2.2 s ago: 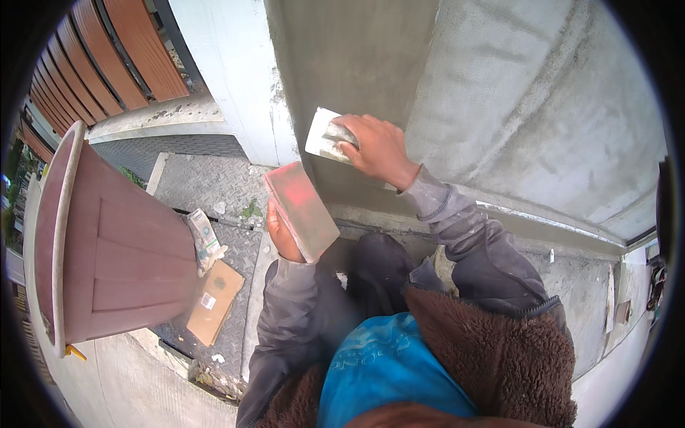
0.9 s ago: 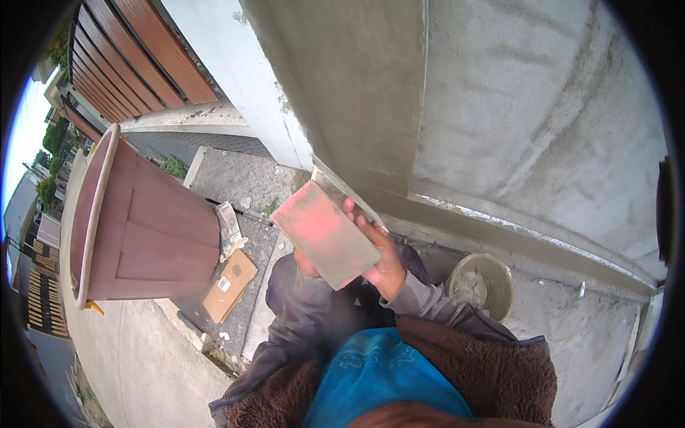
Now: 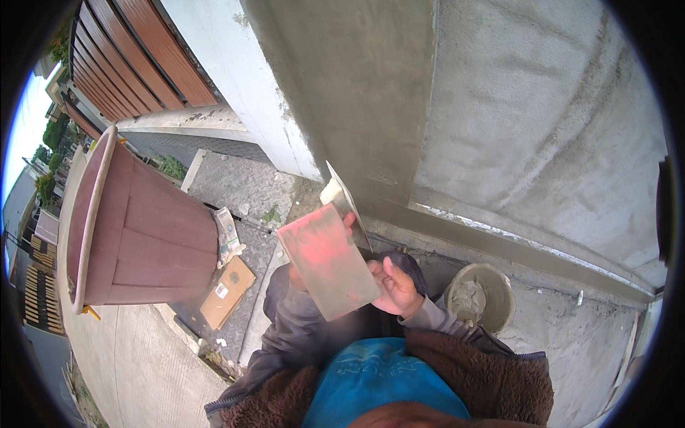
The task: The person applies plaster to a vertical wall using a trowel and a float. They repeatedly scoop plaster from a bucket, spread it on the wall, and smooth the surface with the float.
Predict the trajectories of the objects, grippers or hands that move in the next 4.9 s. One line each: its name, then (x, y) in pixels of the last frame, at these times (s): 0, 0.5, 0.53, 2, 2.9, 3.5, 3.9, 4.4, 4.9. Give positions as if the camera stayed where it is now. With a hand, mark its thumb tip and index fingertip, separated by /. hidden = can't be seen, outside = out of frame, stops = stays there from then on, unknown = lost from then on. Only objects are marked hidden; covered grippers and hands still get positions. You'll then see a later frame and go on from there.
red rectangular float: (329, 262) (385, 287) (395, 283) (464, 244) hidden hidden (410, 249) (544, 325) (510, 350)
white plastering float: (346, 203) (329, 210) (330, 216) (436, 221) hidden hidden (377, 232) (324, 242) (336, 246)
left hand: (300, 255)/(326, 217) (310, 222)/(315, 215) (310, 223)/(316, 214) unknown
right hand: (385, 265)/(353, 268) (407, 295)/(372, 254) (414, 290)/(381, 251) (472, 240)/(460, 228) unknown

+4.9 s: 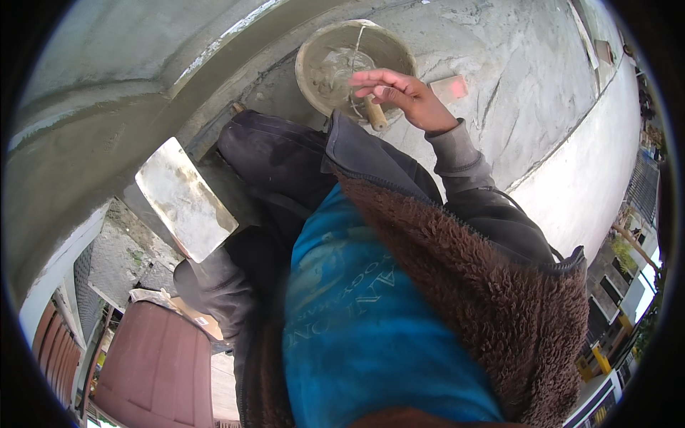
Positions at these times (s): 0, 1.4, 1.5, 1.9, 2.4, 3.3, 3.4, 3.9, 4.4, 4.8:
white plastering float: (186, 199) (284, 99) (279, 98) (279, 81) (265, 63) (36, 278) (25, 272) hidden (29, 267) hidden
wooden-handled trowel: (372, 110) (358, 65) (356, 66) (395, 62) (403, 55) (364, 65) (366, 67) (348, 79) (369, 94) (369, 94)
left hand: (167, 210)/(174, 188) (268, 95)/(278, 80) (262, 96)/(271, 80) (259, 81)/(269, 64) (231, 44)/(234, 5) (40, 295)/(29, 288) unknown
right hand: (376, 83)/(363, 86) (369, 74)/(377, 62) (377, 81)/(385, 68) (437, 106)/(439, 83) (437, 85)/(435, 76) (400, 78)/(395, 66) (399, 77)/(396, 66) (364, 58)/(357, 49) (292, 101)/(285, 97) (297, 97)/(288, 92)

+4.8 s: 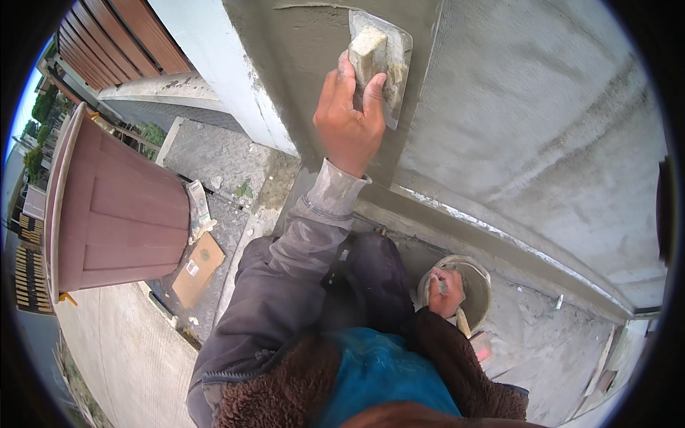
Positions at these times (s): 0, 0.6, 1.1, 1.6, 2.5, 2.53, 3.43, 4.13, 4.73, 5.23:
white plastering float: (379, 66) (283, 22) (311, 23) outside (289, 54) (292, 54) (309, 82) (304, 103) (431, 152) (293, 63)
left hand: (381, 78)/(351, 55) (287, 19)/(257, 8) (311, 19)/(279, 5) outside (289, 55)/(268, 43) (294, 56)/(271, 45) (317, 89)/(295, 78) (306, 110)/(287, 99) (425, 165)/(406, 146) (294, 67)/(272, 58)
right hand: (434, 277)/(436, 271) (428, 277)/(429, 270) (426, 276)/(427, 269) (420, 273)/(422, 267) (411, 277)/(411, 271) (412, 278)/(412, 272) (409, 276)/(409, 270) (401, 276)/(400, 271) (406, 278)/(404, 273) (396, 274)/(395, 269)

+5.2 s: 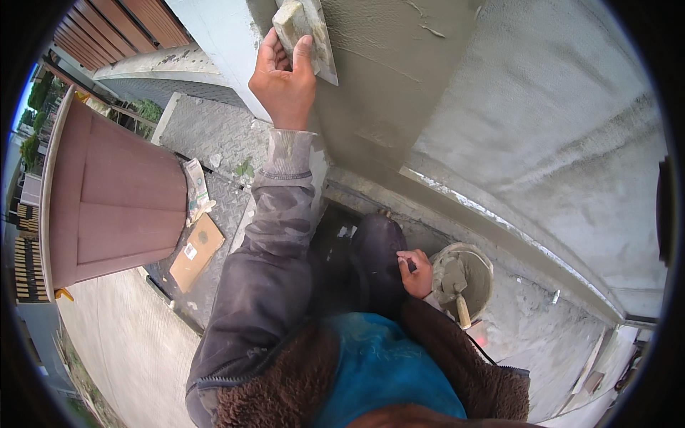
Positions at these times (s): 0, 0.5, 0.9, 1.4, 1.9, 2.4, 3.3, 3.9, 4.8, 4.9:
white plastering float: (305, 34) (447, 70) (321, 23) outside outside outside outside outside (301, 88) (310, 87)
left hand: (307, 39)/(282, 28) (448, 94)/(421, 61) (326, 27)/(294, 10) (398, 1)/outside outside outside outside outside (300, 92)/(281, 77) (313, 93)/(293, 80)

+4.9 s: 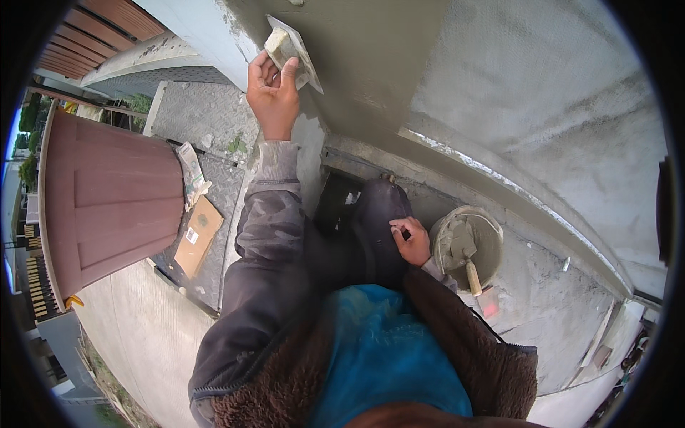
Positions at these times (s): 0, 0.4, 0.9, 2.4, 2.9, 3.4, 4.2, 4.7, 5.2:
white plastering float: (291, 53) (374, 75) (294, 63) (358, 30) (301, 17) outside (376, 121) outside outside
left hand: (295, 59)/(273, 49) (380, 89)/(356, 77) (297, 69)/(275, 59) (360, 39)/(327, 21) (311, 25)/(276, 10) outside (342, 130)/(359, 101) outside outside
right hand: (394, 230)/(392, 225) (394, 232)/(392, 227) (391, 231)/(389, 226) (389, 231)/(387, 226) (388, 229)/(386, 225) (388, 228)/(385, 222) (424, 222)/(423, 218) (393, 219)/(391, 218) (400, 219)/(397, 217)

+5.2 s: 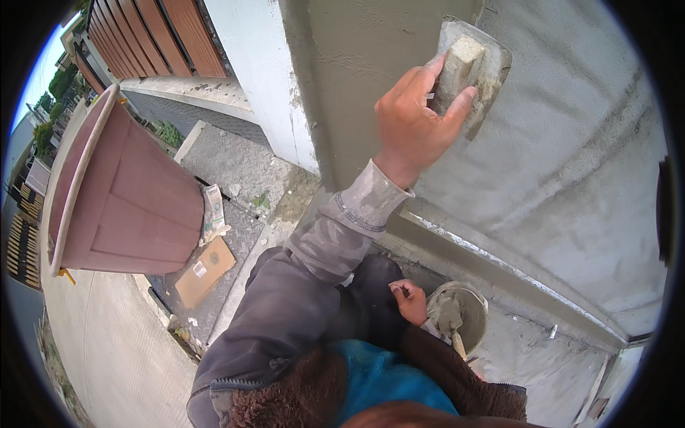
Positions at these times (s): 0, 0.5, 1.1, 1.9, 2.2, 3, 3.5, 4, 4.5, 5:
white plastering float: (470, 75) (326, 27) (501, 90) (441, 26) (500, 71) (449, 107) (416, 177) (488, 95) (323, 87) (344, 87)
left hand: (452, 88)/(425, 51) (331, 21)/(302, 11) (486, 100)/(463, 58) (435, 27)/outside (487, 81)/(459, 41) (437, 124)/(413, 96) (403, 204)/(397, 182) (443, 384)/(444, 368) (344, 275)/(338, 270) (341, 277)/(335, 271)
right hand: (393, 289)/(391, 288) (385, 291)/(382, 290) (387, 293)/(385, 291) (383, 294)/(381, 292) (386, 294)/(385, 291) (381, 294)/(379, 291) (438, 190)/(450, 167) (498, 147)/(486, 104) (332, 68)/(319, 74) (351, 58)/(335, 69)

